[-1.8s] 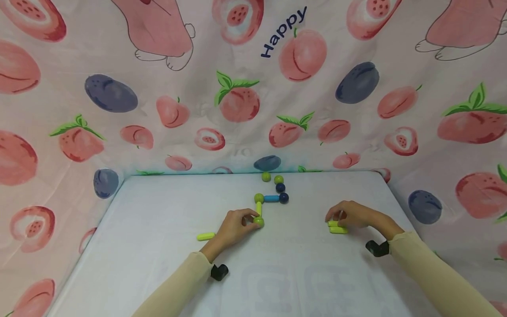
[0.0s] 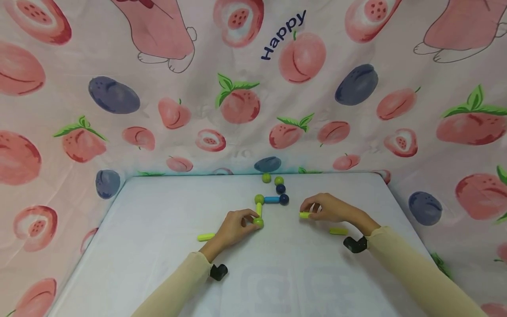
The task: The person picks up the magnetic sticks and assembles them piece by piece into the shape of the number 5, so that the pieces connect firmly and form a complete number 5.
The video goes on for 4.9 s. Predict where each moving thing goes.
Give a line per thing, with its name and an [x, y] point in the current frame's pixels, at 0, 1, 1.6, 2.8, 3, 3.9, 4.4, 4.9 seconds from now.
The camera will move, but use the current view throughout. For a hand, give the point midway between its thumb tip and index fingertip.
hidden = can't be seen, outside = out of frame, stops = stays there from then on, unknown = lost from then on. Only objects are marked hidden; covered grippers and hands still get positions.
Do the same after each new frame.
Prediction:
lime green magnetic stick: [307, 215] [274, 219] [269, 222] stops
right hand: [305, 215] [274, 219] [270, 221] [271, 222] [273, 219] [285, 201] [283, 190] [281, 188]

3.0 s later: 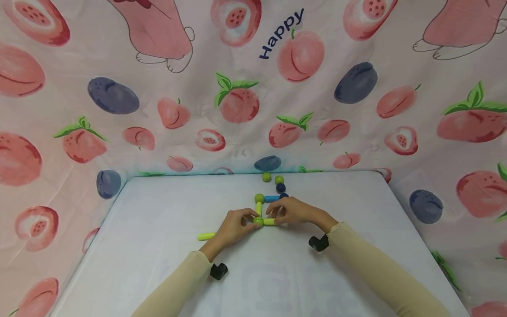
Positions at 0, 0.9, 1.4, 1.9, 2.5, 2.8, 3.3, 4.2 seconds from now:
dark blue magnetic ball: [281, 188] [281, 188] [281, 188] [281, 188] [281, 187] [284, 187] [286, 188] [300, 191]
right hand: [273, 218] [284, 200] [283, 189] [281, 187] [279, 187] [283, 187] [287, 188] [300, 193]

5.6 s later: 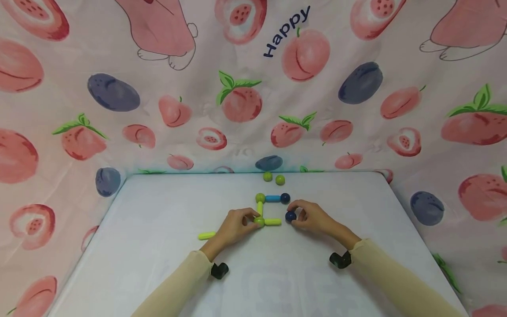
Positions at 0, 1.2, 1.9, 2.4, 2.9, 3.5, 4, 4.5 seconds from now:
right hand: [292, 217] [288, 220] [288, 218] [289, 216] [308, 219] [331, 227] [335, 230] [335, 231]

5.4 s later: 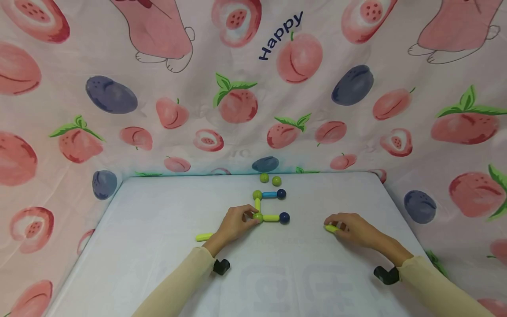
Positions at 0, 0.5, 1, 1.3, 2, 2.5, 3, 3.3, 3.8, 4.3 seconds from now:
lime green magnetic stick: [332, 229] [329, 225] [319, 226] [309, 229] [290, 230] [289, 229] stops
right hand: [330, 228] [327, 225] [317, 226] [307, 229] [290, 232] stops

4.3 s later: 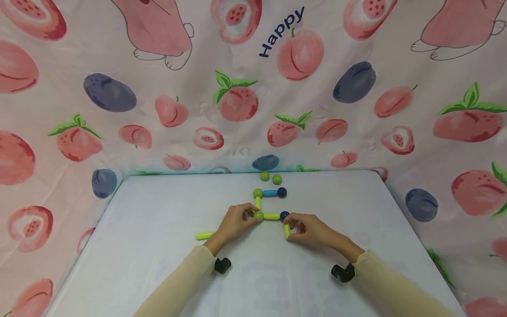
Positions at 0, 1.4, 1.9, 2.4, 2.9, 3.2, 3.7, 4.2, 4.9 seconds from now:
magnetic stick and ball assembly: [258, 203] [258, 202] [258, 202] [258, 203] [258, 199] [258, 197] [259, 195] stops
lime green magnetic stick: [272, 217] [272, 217] [272, 217] [272, 217] [272, 212] [271, 210] [272, 207] stops
dark blue magnetic ball: [284, 216] [284, 216] [284, 216] [284, 216] [285, 212] [285, 210] stops
lime green magnetic stick: [287, 230] [287, 230] [287, 230] [287, 230] [288, 225] [287, 223] [287, 221] stops
green magnetic ball: [277, 180] [277, 179] [277, 180] [278, 178] [289, 182] [294, 195] [296, 224] [294, 234] [295, 235]
left hand: [261, 215] [261, 215] [260, 215] [260, 215] [262, 211] [261, 208] [262, 206] [262, 205] [275, 204]
right hand: [287, 231] [278, 178] [276, 179] [277, 178] [289, 183] [294, 196] [297, 224] [295, 235] [295, 235]

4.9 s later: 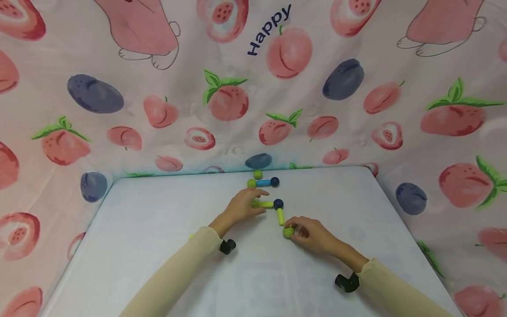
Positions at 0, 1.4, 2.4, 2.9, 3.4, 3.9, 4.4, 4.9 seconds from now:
left hand: [269, 203] [286, 218] [284, 215] [276, 209] [266, 202] [260, 177] [261, 172] [260, 172]

